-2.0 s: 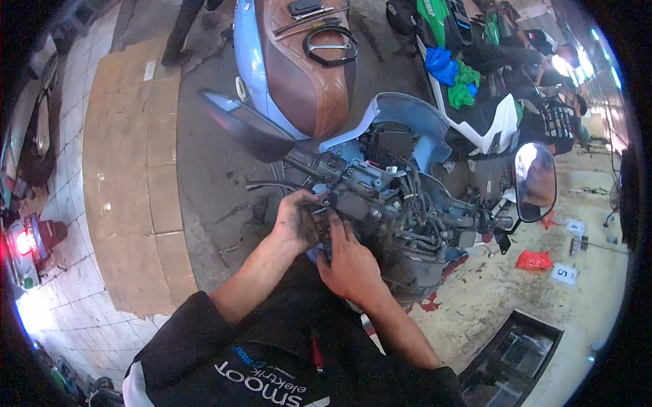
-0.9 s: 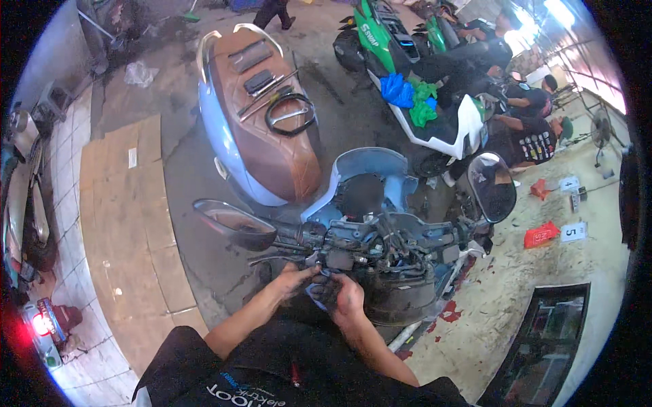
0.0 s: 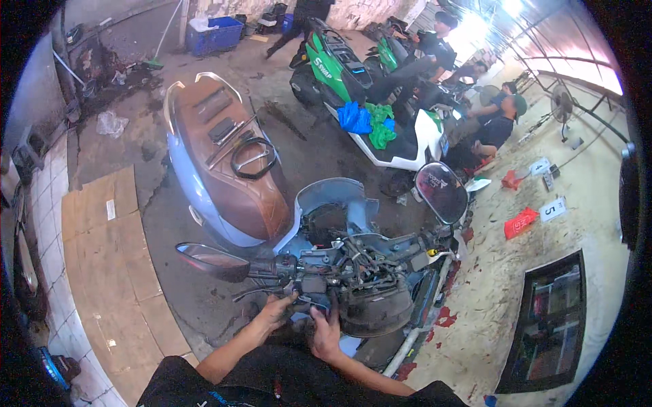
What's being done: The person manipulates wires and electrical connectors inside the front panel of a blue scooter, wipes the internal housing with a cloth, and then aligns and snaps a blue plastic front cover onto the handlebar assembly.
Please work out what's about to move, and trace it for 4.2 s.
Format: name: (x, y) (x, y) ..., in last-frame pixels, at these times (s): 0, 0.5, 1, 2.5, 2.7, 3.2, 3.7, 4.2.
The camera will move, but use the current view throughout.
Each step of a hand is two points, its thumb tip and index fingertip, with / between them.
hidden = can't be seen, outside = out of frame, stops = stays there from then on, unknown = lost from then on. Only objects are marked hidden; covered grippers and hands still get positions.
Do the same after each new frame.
black switch cable with white connector: (309, 305) (307, 299) (349, 249) (300, 297) (305, 298) (313, 286) (319, 292) (327, 227)
left hand: (296, 293)/(300, 289) (296, 293)/(299, 290) (297, 293)/(298, 286) (301, 304)/(300, 294) (300, 302)/(300, 292) (299, 302)/(302, 293) (299, 310)/(292, 291) (332, 233)/(321, 216)
right hand: (316, 308)/(319, 298) (309, 300)/(327, 285) (353, 270)/(363, 257) (349, 308)/(348, 297) (349, 306)/(349, 295) (354, 301)/(354, 292) (339, 300)/(345, 291) (326, 293)/(338, 282)

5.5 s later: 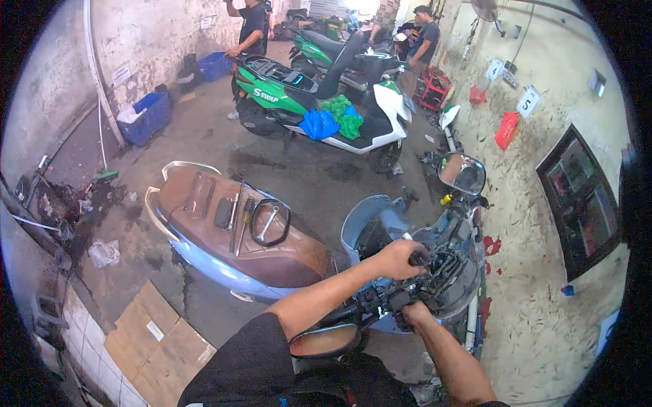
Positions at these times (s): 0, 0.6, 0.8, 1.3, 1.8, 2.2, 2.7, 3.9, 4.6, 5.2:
black switch cable with white connector: (419, 258) (422, 254) (430, 242) (424, 206) (440, 211) (438, 214) (434, 212) hidden hidden hidden
left hand: (422, 270)/(425, 258) (428, 264)/(427, 251) (435, 249)/(433, 239) (437, 228)/(433, 193) (446, 231)/(424, 195) (440, 235)/(423, 205) (453, 232)/(437, 216) (275, 312)/(269, 310) (259, 247)/(251, 242) (269, 228)/(267, 219)
right hand: (402, 311)/(399, 307) (402, 308)/(398, 304) (400, 306)/(399, 299) (399, 309)/(400, 299) (398, 309)/(398, 300) (398, 312)/(400, 305) (394, 312)/(397, 312) (406, 314)/(403, 312) (411, 315)/(414, 311) (406, 315)/(408, 313)

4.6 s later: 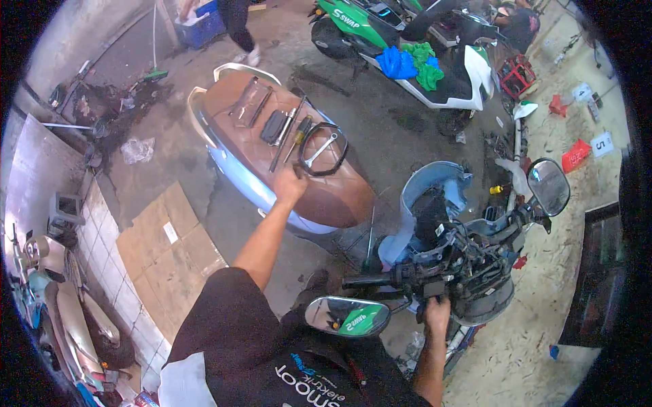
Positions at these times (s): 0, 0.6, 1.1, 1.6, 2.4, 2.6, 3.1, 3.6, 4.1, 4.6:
small silver open-end wrench: hidden (280, 127) (280, 127) (280, 127) (273, 127) (275, 130) (261, 139) (321, 229) (385, 321) hidden
black phone-like case: (273, 126) (273, 126) (273, 126) (271, 124) (259, 116) stops
left hand: (300, 173)/(293, 166) (317, 156)/(316, 145) (279, 183)/(274, 181) (272, 137)/(259, 125) (270, 145)/(260, 151) (270, 151)/(265, 151) (243, 150)/(239, 156) (266, 297)/(264, 291) (351, 325)/(347, 321) (364, 307)/(362, 288)
right hand: (428, 297)/(432, 294) (425, 297)/(427, 294) (431, 297)/(429, 296) (429, 296)/(431, 294) (431, 296)/(433, 291) (429, 299)/(432, 294) (420, 293)/(421, 288) (412, 320)/(411, 315) (371, 313)/(361, 311) (388, 292)/(384, 282)

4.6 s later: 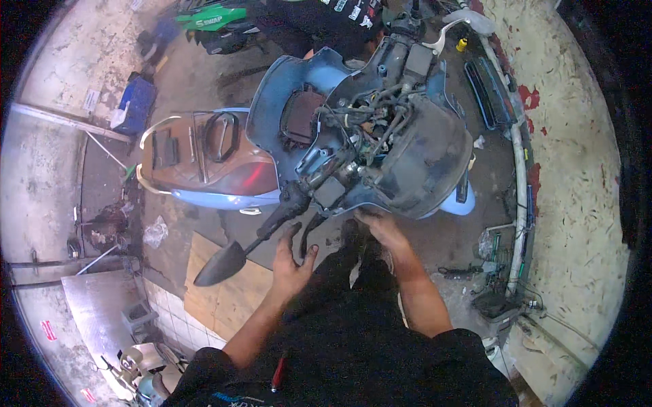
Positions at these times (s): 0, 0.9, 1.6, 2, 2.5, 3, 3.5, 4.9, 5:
left hand: (312, 246)/(298, 229) (313, 227)/(317, 227) (316, 226)/(318, 220) (316, 225)/(316, 219) (325, 225)/(323, 222) (319, 225)/(319, 218) (318, 223)/(321, 224) (313, 224)/(317, 229) (312, 224)/(317, 230)
right hand: (355, 216)/(353, 208) (357, 216)/(361, 207) (350, 220)/(355, 213) (354, 220)/(356, 214) (356, 217)/(360, 213) (351, 218)/(354, 214) (352, 224)/(353, 218) (353, 206)/(360, 198) (357, 208)/(363, 199)

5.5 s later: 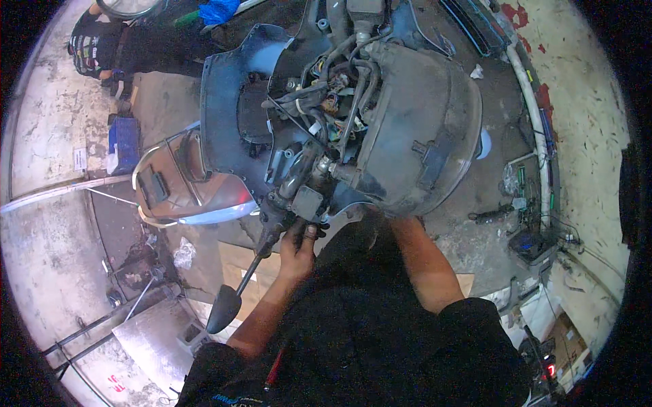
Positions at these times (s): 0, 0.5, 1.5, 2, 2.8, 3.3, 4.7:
right hand: (357, 188)/(363, 175) (364, 183)/(369, 170) (352, 212)/(354, 197) (354, 210)/(357, 199) (353, 186)/(358, 173) (358, 192)/(362, 173) (360, 164)/(345, 159)

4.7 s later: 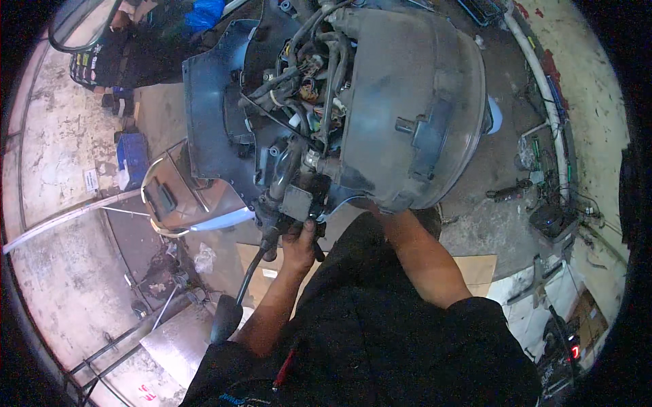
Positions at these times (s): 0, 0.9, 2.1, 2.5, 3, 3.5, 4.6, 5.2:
right hand: (362, 151)/(347, 147) (318, 172)/(309, 166) (346, 170)/(335, 170) (368, 190)/(354, 188) (374, 200)/(362, 201) (371, 198)/(363, 199) (371, 166)/(359, 162) (316, 155)/(304, 154)

